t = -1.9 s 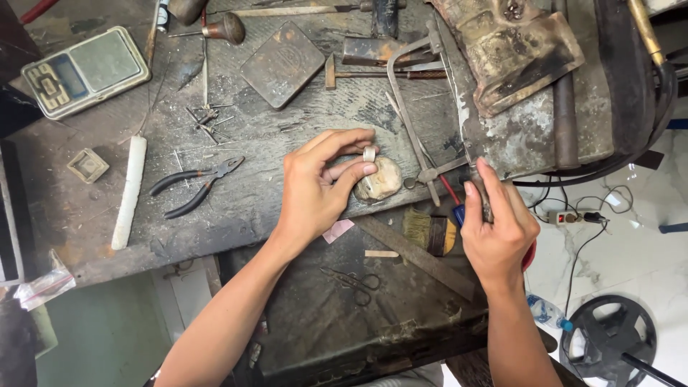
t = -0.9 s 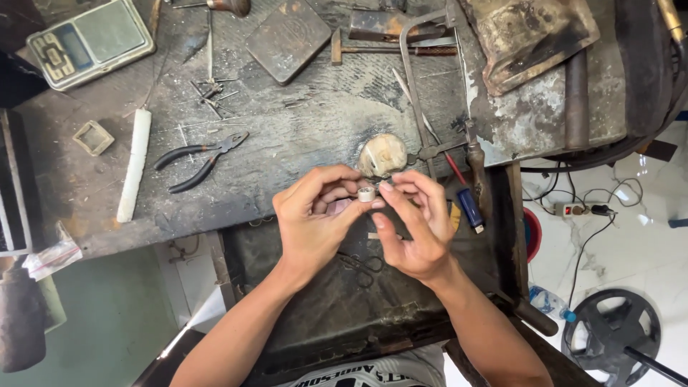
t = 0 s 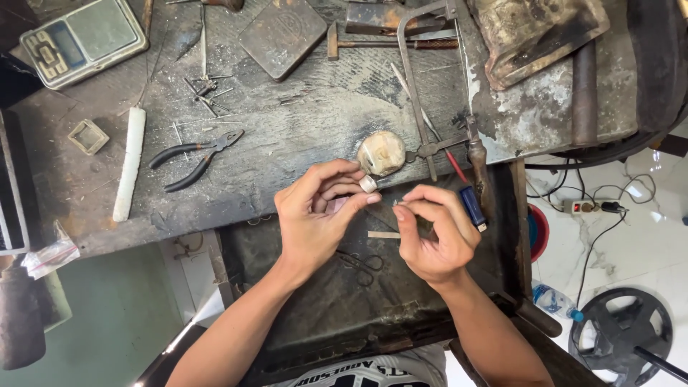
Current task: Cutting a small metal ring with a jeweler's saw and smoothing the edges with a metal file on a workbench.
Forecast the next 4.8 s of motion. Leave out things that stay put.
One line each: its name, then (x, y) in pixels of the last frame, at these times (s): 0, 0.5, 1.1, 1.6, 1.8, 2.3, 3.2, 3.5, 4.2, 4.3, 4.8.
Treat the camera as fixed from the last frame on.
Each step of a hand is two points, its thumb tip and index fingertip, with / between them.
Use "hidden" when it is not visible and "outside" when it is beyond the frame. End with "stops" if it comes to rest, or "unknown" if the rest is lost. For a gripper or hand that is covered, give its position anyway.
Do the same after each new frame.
small silver ring: (368, 184) (364, 177) (345, 166) (338, 164) (346, 168) (346, 168) (346, 168) (346, 168) (349, 158) (354, 157) (360, 158)
long flat metal file: (425, 240) (425, 240) (425, 240) (425, 240) (425, 240) (425, 240) (425, 240) (448, 254) (422, 237) (416, 237) (403, 236)
left hand: (374, 194)/(354, 165) (369, 187)/(354, 161) (349, 173)/(335, 147) (334, 171)/(341, 149) (404, 289)/(407, 251) (312, 217)/(374, 192) (326, 226)/(335, 259) (337, 193)/(332, 173) (354, 171)/(349, 151) (357, 170)/(351, 147) (359, 165)/(358, 148)
right hand: (396, 200)/(401, 210) (398, 198)/(399, 207) (392, 196)/(400, 211) (398, 194)/(407, 182) (394, 231)/(346, 231) (362, 338)/(337, 267) (405, 251)/(406, 238) (455, 274)/(463, 250) (430, 294)/(455, 301) (420, 294)/(438, 303) (410, 295)/(416, 262)

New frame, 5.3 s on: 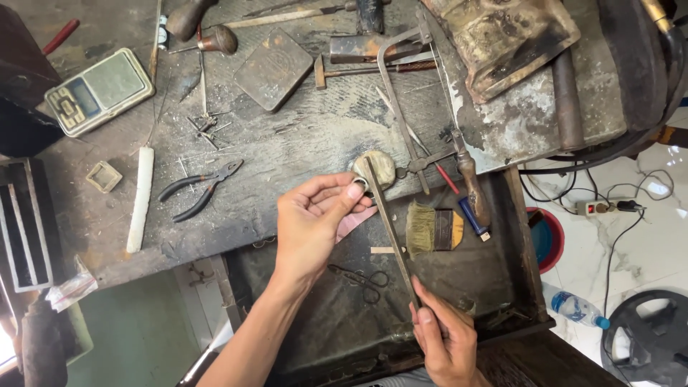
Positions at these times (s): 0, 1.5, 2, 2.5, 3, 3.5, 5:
long flat metal file: (397, 249) (393, 252) (360, 163) (390, 257) (359, 155) (348, 166) (393, 233)
left hand: (358, 190)/(355, 180) (351, 176)/(350, 173) (354, 179)/(349, 177) (352, 180)/(342, 180) (351, 184)/(344, 173) (355, 188)/(347, 178) (346, 176)/(346, 183)
right hand: (424, 310)/(417, 281) (411, 315)/(413, 287) (378, 209)/(370, 177) (405, 310)/(405, 284) (375, 210)/(369, 181) (378, 216)/(371, 186) (411, 297)/(411, 269)

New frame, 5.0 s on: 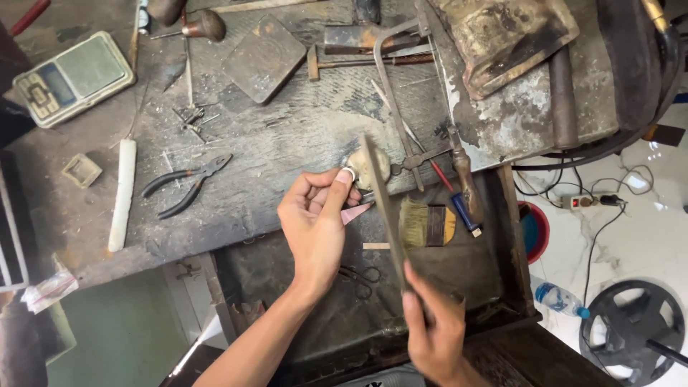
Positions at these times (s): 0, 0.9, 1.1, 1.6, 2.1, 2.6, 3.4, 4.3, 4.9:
long flat metal file: (393, 234) (388, 257) (375, 212) (390, 226) (351, 156) (356, 154) (386, 266) (379, 233) (357, 150)
left hand: (344, 174)/(344, 182) (347, 175)/(340, 177) (348, 176)/(343, 176) (347, 178)/(340, 178) (344, 178)/(346, 174) (356, 188)/(344, 175) (347, 175)/(345, 179) (350, 174)/(344, 176) (351, 183)/(346, 175)
right hand: (407, 296)/(408, 268) (403, 316)/(405, 291) (386, 265)/(385, 237) (405, 287)/(409, 259) (368, 199)/(358, 170) (371, 211)/(364, 177) (394, 314)/(396, 287) (386, 283)/(389, 257) (369, 208)/(366, 174)

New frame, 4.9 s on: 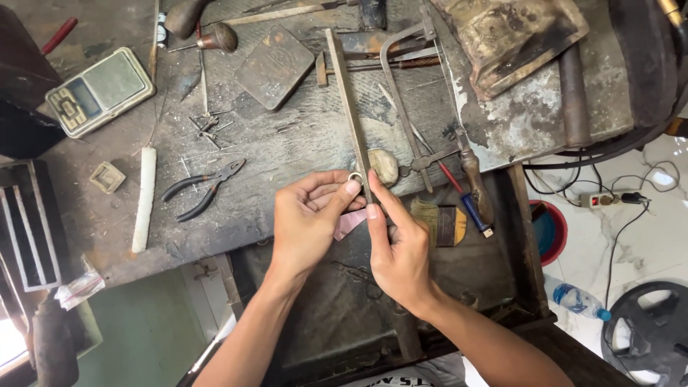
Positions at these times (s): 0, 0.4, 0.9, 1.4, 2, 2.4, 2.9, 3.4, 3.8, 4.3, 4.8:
long flat metal file: (361, 153) (359, 156) (389, 262) (376, 181) (354, 160) (398, 258) (355, 158) (358, 164) (392, 241) (352, 152) (386, 259)
right hand: (374, 209)/(370, 176) (380, 219)/(378, 185) (400, 309)/(400, 284) (394, 236)/(393, 204) (375, 199)/(361, 173) (410, 308)/(408, 284) (370, 200)/(361, 174) (378, 213)/(369, 186) (406, 301)/(408, 271) (367, 199)/(365, 166) (393, 302)/(394, 278)

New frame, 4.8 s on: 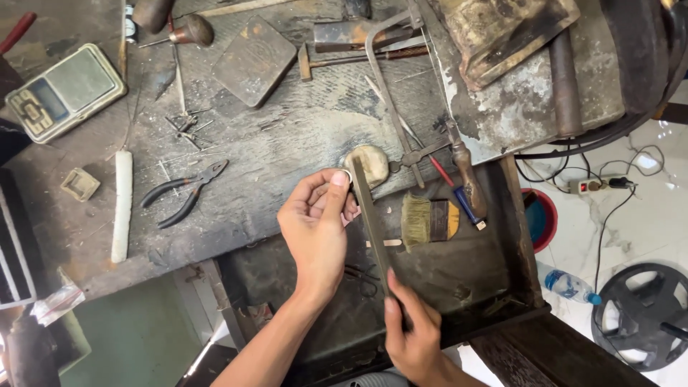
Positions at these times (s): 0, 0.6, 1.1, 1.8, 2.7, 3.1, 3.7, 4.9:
long flat metal file: (383, 258) (386, 246) (348, 161) (347, 157) (353, 169) (383, 246) (396, 208) (343, 148)
right hand: (391, 302)/(391, 277) (399, 303)/(402, 275) (371, 208)/(361, 173) (365, 198)/(355, 171) (380, 220)/(373, 184) (394, 295)/(397, 268) (413, 261)/(413, 230) (367, 204)/(355, 172)

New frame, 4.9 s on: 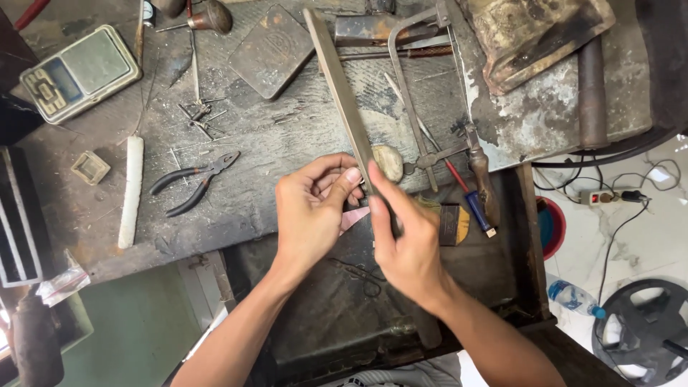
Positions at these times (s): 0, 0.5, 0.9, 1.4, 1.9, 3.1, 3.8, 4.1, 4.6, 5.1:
long flat metal file: (359, 142) (396, 267) (370, 170) (368, 165) (396, 265) (373, 171) (365, 162) (397, 266) (374, 178) (403, 248)
left hand: (356, 173)/(360, 163) (356, 172)/(351, 160) (357, 172)/(342, 171) (356, 171)/(326, 173) (357, 171)/(322, 171) (353, 171)/(318, 163) (355, 169)/(317, 154) (353, 170)/(321, 148) (352, 170)/(340, 155) (361, 183)/(357, 167)
right hand: (380, 200)/(370, 167) (403, 314)/(408, 287) (386, 227)/(385, 190) (379, 225)/(381, 189) (407, 311)/(410, 286) (395, 225)/(390, 189) (387, 210)/(379, 174) (407, 311)/(410, 286) (393, 233)/(392, 199) (416, 303)/(420, 276)

